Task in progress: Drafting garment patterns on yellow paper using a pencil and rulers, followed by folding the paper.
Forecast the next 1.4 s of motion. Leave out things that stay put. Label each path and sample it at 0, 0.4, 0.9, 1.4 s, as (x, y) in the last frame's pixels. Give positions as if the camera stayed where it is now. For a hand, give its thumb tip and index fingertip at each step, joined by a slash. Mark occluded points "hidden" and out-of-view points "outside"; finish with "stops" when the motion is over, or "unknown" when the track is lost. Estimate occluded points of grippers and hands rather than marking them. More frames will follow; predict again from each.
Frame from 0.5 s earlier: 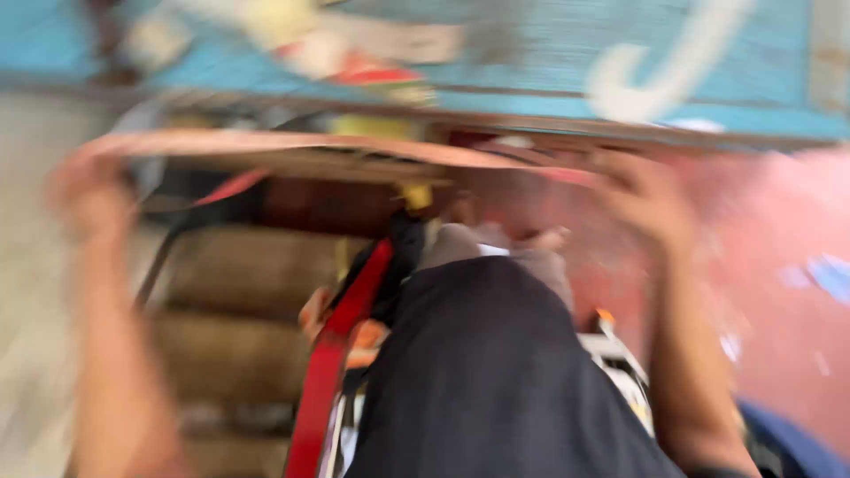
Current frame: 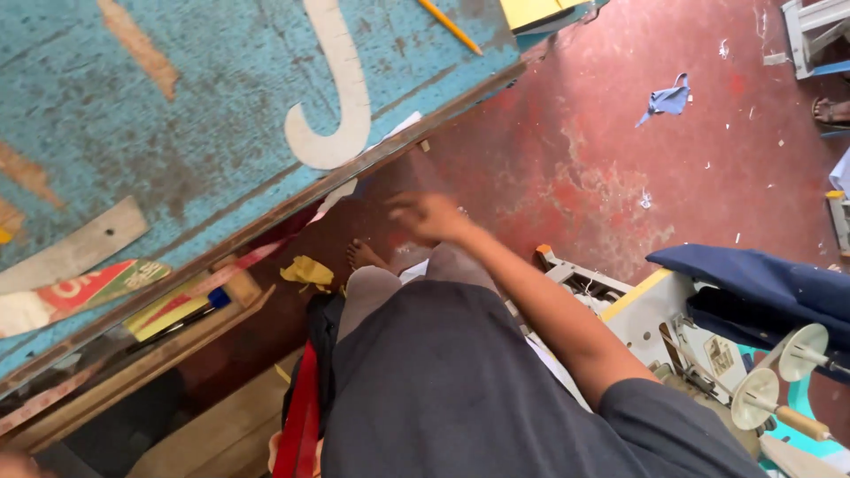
clear plastic bag with fabric: hidden (545, 28) (546, 44) (578, 42)
right hand: (394, 214)/(387, 206) (574, 37)/(575, 38) (569, 22)/(569, 25) (593, 46)/(587, 48)

